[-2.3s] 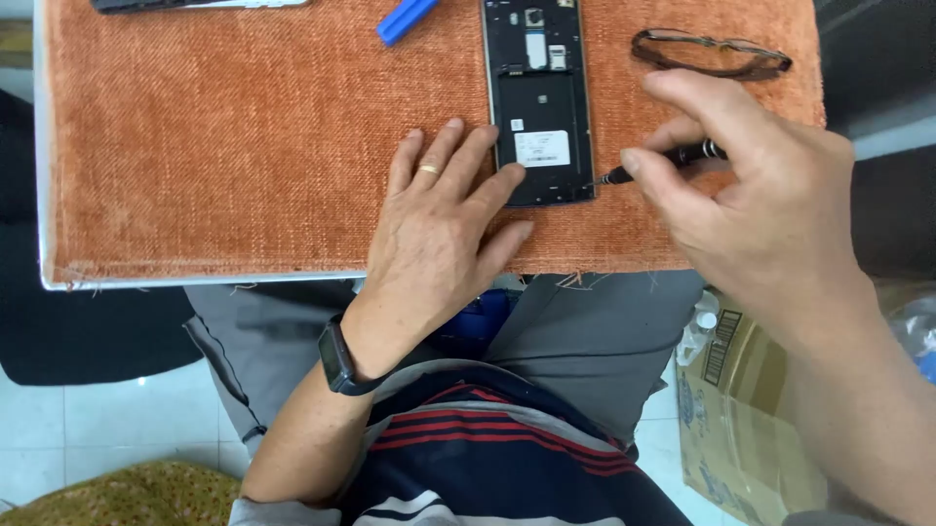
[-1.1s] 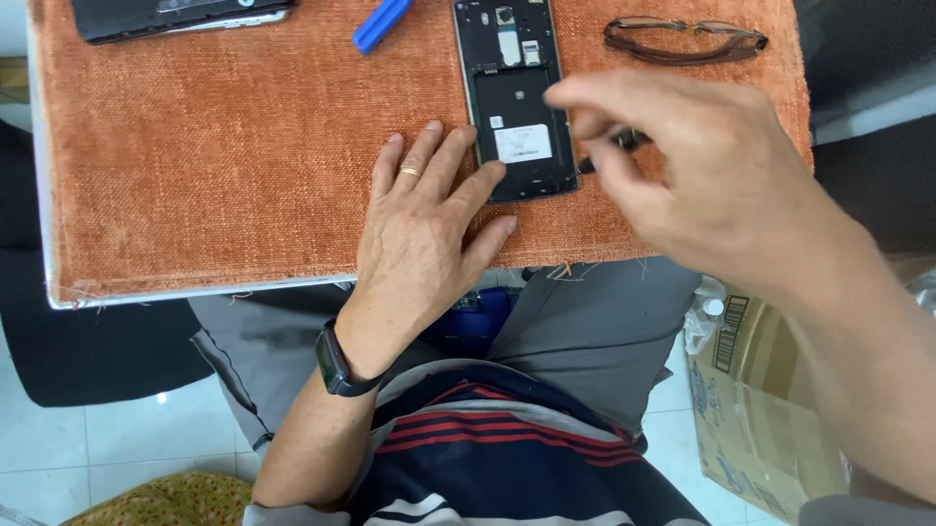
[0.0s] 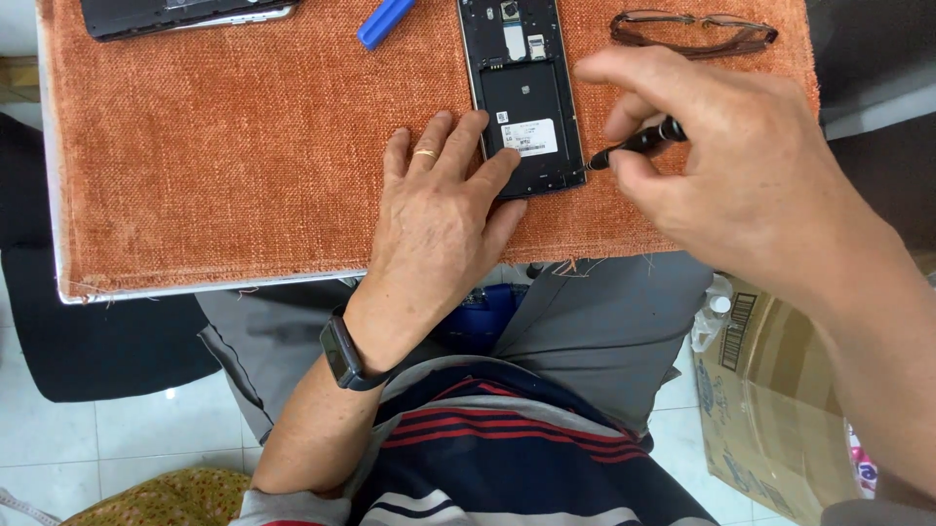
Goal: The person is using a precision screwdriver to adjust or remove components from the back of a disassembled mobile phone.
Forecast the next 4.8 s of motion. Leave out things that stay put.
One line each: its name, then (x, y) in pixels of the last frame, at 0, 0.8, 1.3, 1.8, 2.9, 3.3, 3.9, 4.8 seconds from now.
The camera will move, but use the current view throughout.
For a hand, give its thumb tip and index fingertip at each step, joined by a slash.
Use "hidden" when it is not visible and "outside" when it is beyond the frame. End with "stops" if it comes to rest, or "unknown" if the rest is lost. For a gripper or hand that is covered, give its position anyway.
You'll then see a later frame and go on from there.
black precision screwdriver: (638, 145) (690, 130) (723, 112) (751, 148) (628, 165) (607, 160) (599, 164) (602, 167)
left hand: (518, 206)/(512, 154) (558, 150)/(557, 161) unknown
right hand: (643, 154)/(574, 79) (678, 134)/(667, 25) (700, 110)/(734, 28) (738, 102)/(803, 56) (613, 116)/(640, 94) (590, 156)/(585, 121) (592, 163)/(567, 119) (589, 155)/(567, 106)

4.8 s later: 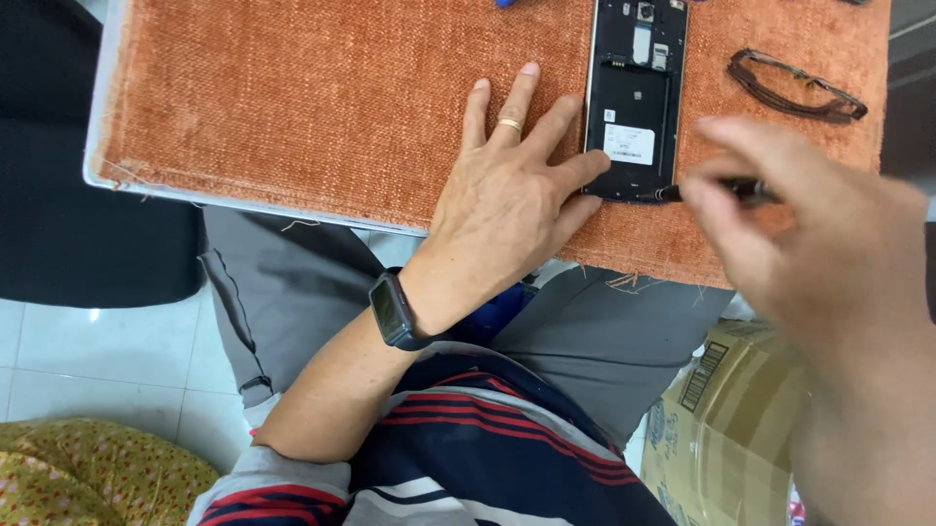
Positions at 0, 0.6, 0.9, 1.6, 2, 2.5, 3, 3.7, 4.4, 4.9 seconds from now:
right hand: (704, 175)/(704, 121) (714, 158)/(713, 125) (717, 161)/(725, 121) (719, 175)/(726, 105) (716, 162)/(718, 114) (705, 165)/(717, 122) (716, 163)/(718, 169) (718, 177)/(714, 111) (718, 167)/(719, 110) (705, 194)/(699, 145)

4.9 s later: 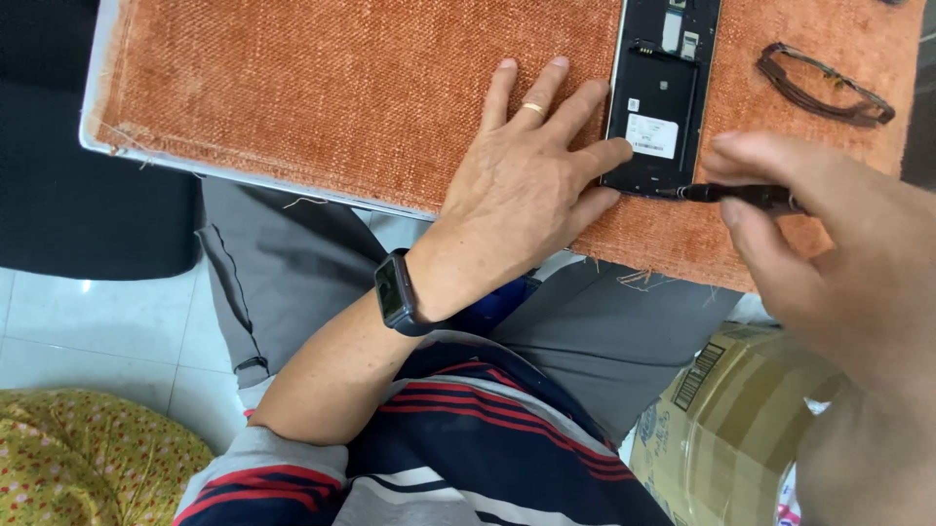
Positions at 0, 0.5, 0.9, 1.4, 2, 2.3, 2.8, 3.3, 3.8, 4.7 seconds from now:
black precision screwdriver: (731, 194) (737, 190) (740, 186) (739, 186) (747, 182) (745, 182) (731, 192) (725, 194) (733, 191) (733, 187)
right hand: (730, 192)/(729, 141) (745, 176)/(745, 129) (736, 169)/(748, 105) (744, 190)/(744, 103) (746, 154)/(757, 103) (735, 158)/(745, 102) (733, 180)/(727, 129) (730, 187)/(720, 134) (744, 173)/(734, 136) (726, 170)/(714, 133)

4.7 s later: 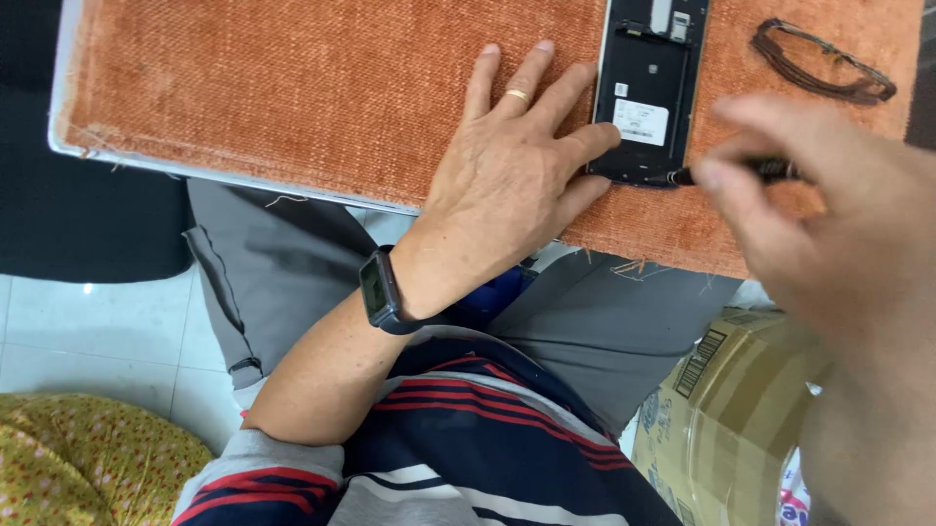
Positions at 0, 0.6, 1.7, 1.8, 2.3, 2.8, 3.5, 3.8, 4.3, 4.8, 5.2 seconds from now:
black precision screwdriver: (725, 172) (742, 170) (730, 178) (739, 172) (734, 173) (735, 176) (731, 175) (728, 172) (730, 177) (752, 168) (745, 174)
left hand: (604, 178)/(611, 138) (607, 211)/(612, 143) stops
right hand: (717, 155)/(705, 117) (735, 154)/(745, 87) (737, 174)/(747, 87) (738, 156)/(751, 85) (720, 165)/(741, 86) (741, 156)/(731, 137) (723, 158)/(729, 98) (733, 158)/(728, 82) (733, 165)/(733, 82) (721, 173)/(782, 52) (736, 153)/(763, 90)

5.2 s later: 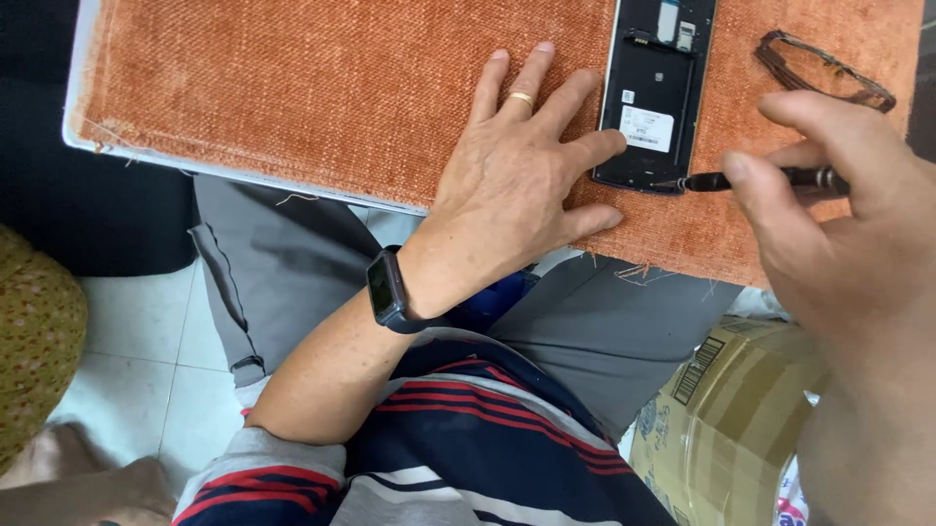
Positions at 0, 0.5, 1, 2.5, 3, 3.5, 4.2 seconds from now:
right hand: (740, 159)/(767, 98) (735, 179)/(740, 105) (729, 183)/(737, 100) (746, 171)/(759, 72) (745, 171)/(747, 86) (738, 160)/(752, 96) (736, 162)/(749, 94)

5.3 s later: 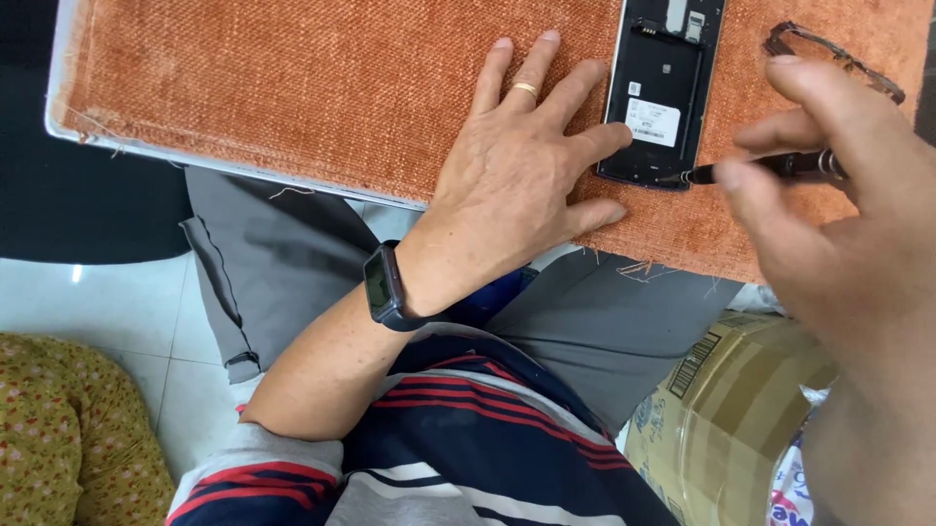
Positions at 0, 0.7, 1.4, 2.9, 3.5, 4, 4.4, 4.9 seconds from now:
black precision screwdriver: (750, 169) (745, 175) (752, 172) (750, 173) (753, 175) (780, 166) (787, 155) (825, 171)
left hand: (619, 215)/(624, 138) (622, 214)/(625, 137) (619, 214)/(624, 137) (618, 214)/(626, 136) (620, 216)/(625, 137) (643, 196)/(646, 143) (649, 155)/(634, 155) outside
right hand: (739, 162)/(774, 67) (747, 187)/(772, 85) (753, 169)/(782, 72) (756, 167)/(783, 69) (762, 171)/(795, 72) (785, 165)/(851, 58) (792, 148)/(872, 44) (891, 148)/(934, 118)

